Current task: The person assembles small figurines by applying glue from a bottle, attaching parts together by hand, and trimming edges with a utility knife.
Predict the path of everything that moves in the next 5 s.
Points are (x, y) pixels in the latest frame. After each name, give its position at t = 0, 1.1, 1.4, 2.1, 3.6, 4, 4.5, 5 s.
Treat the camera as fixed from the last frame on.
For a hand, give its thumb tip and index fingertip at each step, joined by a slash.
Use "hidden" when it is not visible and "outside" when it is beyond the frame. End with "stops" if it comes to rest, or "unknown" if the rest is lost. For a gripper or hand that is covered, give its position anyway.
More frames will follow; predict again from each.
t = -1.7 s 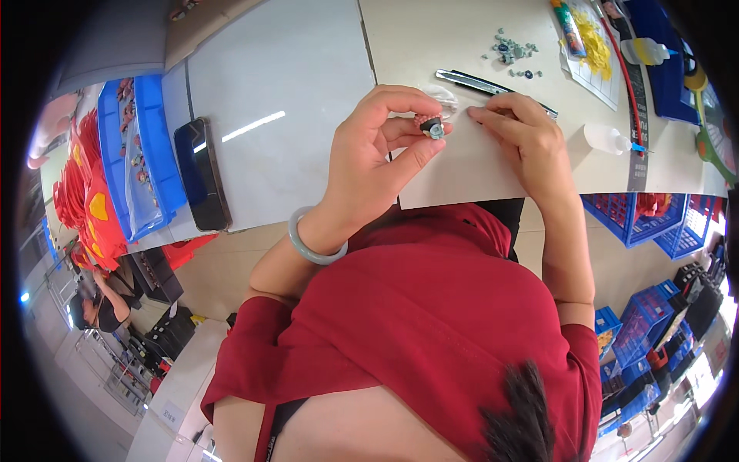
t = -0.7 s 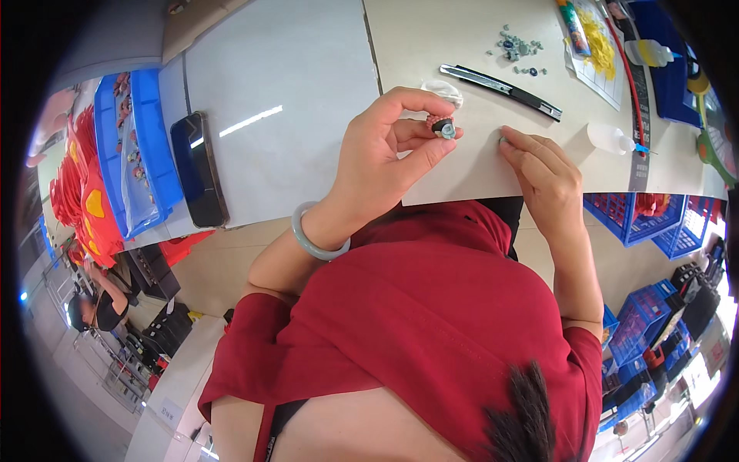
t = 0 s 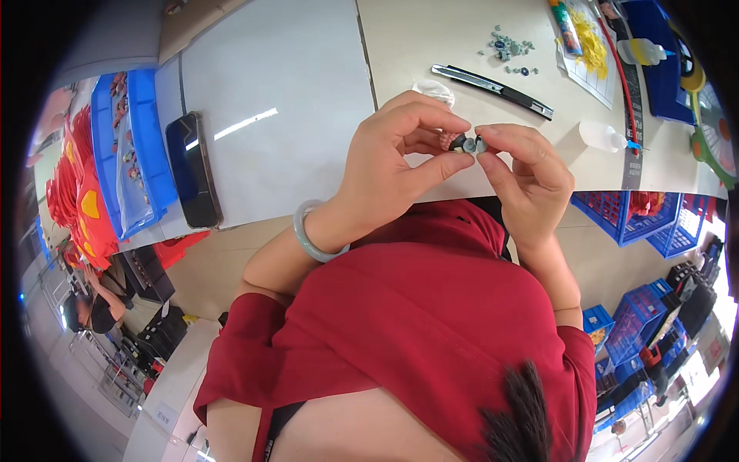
pink-haired figurine: (460, 143) (450, 135) (445, 145) hidden (424, 146) (419, 143) (436, 152) (440, 163)
small grey figurine legs: (480, 144) (473, 142) (454, 150) hidden (425, 157) (420, 157) (434, 170) (439, 180)
black and silver utility knife: (494, 89) (494, 89) (494, 89) (494, 89) (475, 82) (496, 130) (472, 174) (466, 183)
left hand: (457, 157)/(463, 124) (463, 148)/(466, 124) (447, 118)/(444, 128) (476, 164)/(467, 162) (434, 169)/(428, 125) (429, 170)/(420, 118) (438, 184)/(432, 128) (439, 193)/(440, 140)
right hand: (479, 153)/(486, 132) (472, 155)/(477, 133) (489, 164)/(501, 153) (450, 183)/(469, 171) (489, 96)/(485, 72) (502, 148)/(500, 112) (474, 181)/(464, 160) (473, 193)/(464, 170)

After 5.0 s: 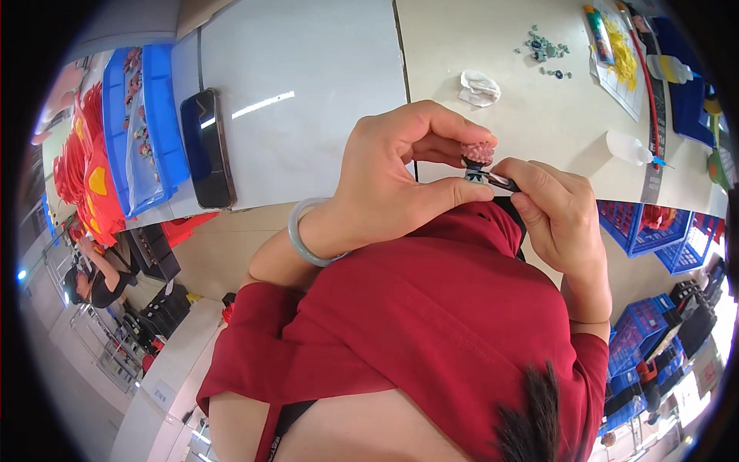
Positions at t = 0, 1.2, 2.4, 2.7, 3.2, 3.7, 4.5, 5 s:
pink-haired figurine: (477, 159) (466, 117) (264, 75) hidden hidden hidden hidden hidden
pink-haired figurine: hidden hidden hidden hidden hidden (468, 36) (492, 147) (495, 155)
small grey figurine legs: (475, 177) (466, 135) hidden hidden hidden hidden hidden hidden
black and silver utility knife: (503, 182) (539, 147) (557, 108) stops
crumpled white tissue: (479, 88) (479, 88) (471, 104) (446, 68) stops
left hand: (473, 190)/(481, 135) (461, 148)/(457, 95) (283, 87)/(263, 51) (125, 140)/(112, 132) unknown
right hand: (505, 193)/(500, 169) (531, 160)/(514, 134) (493, 114)/(486, 95) (481, 145)/(477, 110) (483, 132)/(481, 106) (487, 144)/(503, 111) (496, 174)/(518, 147) (498, 161)/(508, 142)

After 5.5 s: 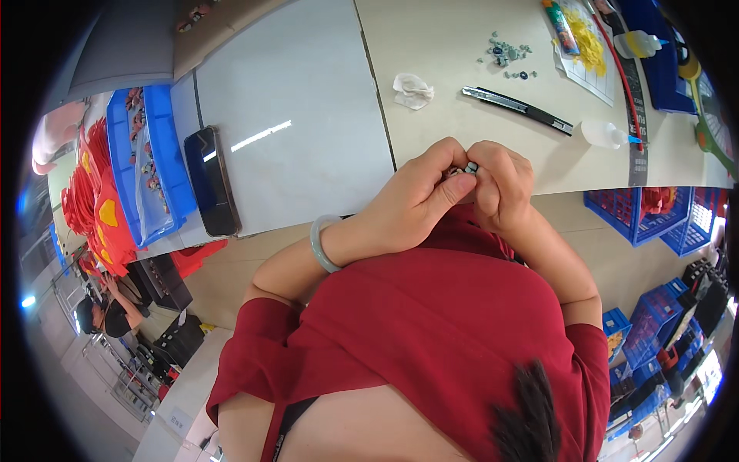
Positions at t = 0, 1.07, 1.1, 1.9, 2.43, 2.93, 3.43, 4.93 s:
pink-haired figurine: (464, 170) (442, 159) (440, 156) (452, 141) (449, 139) (451, 143) hidden (416, 127)
small grey figurine legs: (472, 167) (458, 144) (458, 138) hidden hidden hidden hidden (452, 128)
white glue bottle with blue nozzle: (604, 134) (604, 134) (604, 134) (607, 133) (545, 156) (544, 162) (543, 164) (602, 135)
left hand: (465, 177)/(462, 178) (451, 167)/(447, 163) (448, 165)/(445, 160) (448, 153)/(462, 127) (451, 157)/(448, 118) (452, 161)/(447, 121) unknown
right hand: (474, 171)/(471, 158) (465, 137)/(459, 134) (464, 133)/(460, 129) (588, 125)/(599, 113) (543, 158)/(549, 135) (551, 161)/(549, 144) (551, 166)/(551, 147) (588, 131)/(607, 120)

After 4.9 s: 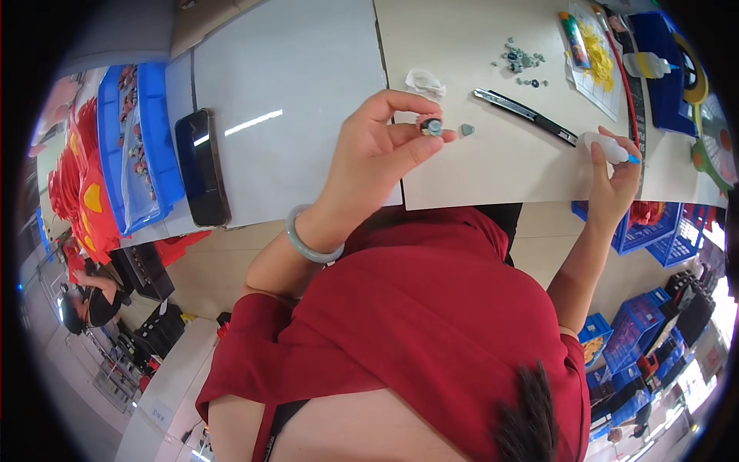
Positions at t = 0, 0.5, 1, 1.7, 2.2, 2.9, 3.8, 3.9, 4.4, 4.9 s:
pink-haired figurine: (430, 125) (426, 122) (463, 144) (473, 154) (477, 170) (480, 165) (479, 175) (478, 176) (481, 183) (491, 173)
small grey figurine legs: (466, 129) (467, 127) (504, 162) (489, 164) (487, 175) (494, 178) (494, 185) (492, 187) (498, 191) (487, 195)
left hand: (434, 143)/(435, 109) (429, 136)/(426, 104) (456, 161)/(465, 125) (471, 172)/(480, 137) (465, 182)/(476, 147) (475, 174)/(477, 149) (473, 192)/(483, 153) (473, 194)/(481, 154) (476, 205)/(482, 158) (477, 201)/(479, 153)
right hand: (592, 143)/(611, 135) (466, 134)/(477, 121) (497, 171)/(511, 152) (484, 171)/(500, 158) (480, 179)/(494, 170) (480, 182)/(501, 171) (480, 193)/(498, 184) (479, 193)/(497, 184) (482, 193)/(501, 185) (480, 198)/(517, 187)

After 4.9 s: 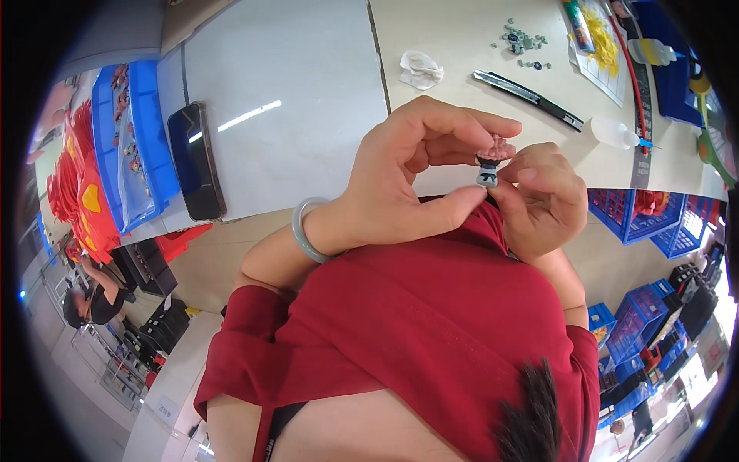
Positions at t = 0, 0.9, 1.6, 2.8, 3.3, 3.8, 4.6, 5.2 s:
pink-haired figurine: (492, 157) (415, 127) (419, 130) (454, 148) (168, 135) hidden hidden hidden
small grey figurine legs: (487, 180) (418, 146) (423, 147) (449, 169) hidden hidden hidden hidden
black and silver utility knife: (529, 97) (529, 97) (529, 97) (483, 175) (494, 91) (506, 74) stops
crumpled white tissue: (420, 69) (420, 69) (451, 113) hidden (455, 119) stops
left hand: (477, 188)/(478, 135) (429, 159)/(415, 104) (421, 152)/(415, 103) (451, 189)/(456, 117) (176, 119)/(159, 99) unknown
right hand: (481, 184)/(520, 172) (461, 92)/(439, 65) (470, 125)/(461, 108) (483, 185)/(470, 155) (504, 104)/(495, 76) (489, 107)/(492, 79) (473, 134)/(457, 119) (496, 131)/(488, 129)

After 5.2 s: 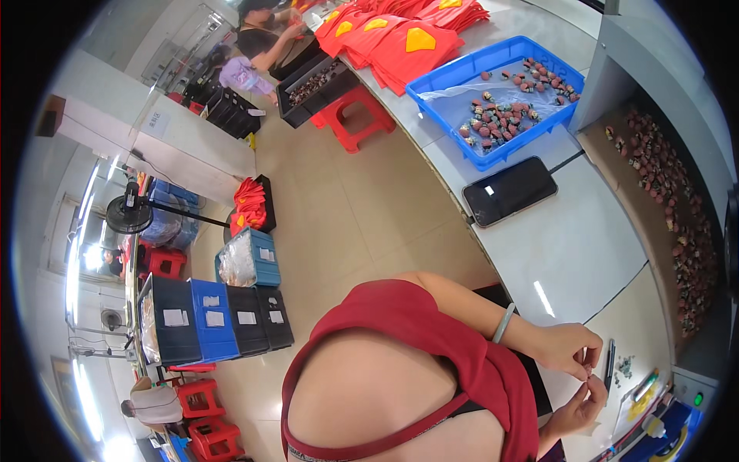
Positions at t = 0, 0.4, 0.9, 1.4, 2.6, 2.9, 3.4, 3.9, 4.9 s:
pink-haired figurine: hidden hidden hidden (594, 355) (588, 368) (588, 374) (591, 381) (592, 383) (583, 394)
small yellow strip: hidden hidden hidden (596, 388) (638, 411) hidden hidden hidden hidden
left hand: (579, 380)/(584, 367) (584, 376)/(587, 365) (595, 365)/(595, 356) (599, 336)/(603, 343) (581, 378)/(602, 365) (579, 383)/(603, 376) (574, 398)/(604, 379) (576, 398)/(603, 371) (580, 404)/(590, 393)
right hand: (586, 384)/(588, 380) (586, 386)/(587, 382) (582, 387)/(584, 387) (594, 398)/(598, 395) (639, 410)/(638, 409) (640, 417)/(643, 417) (585, 424)/(597, 423) (577, 394)/(596, 392) (573, 400)/(592, 401)

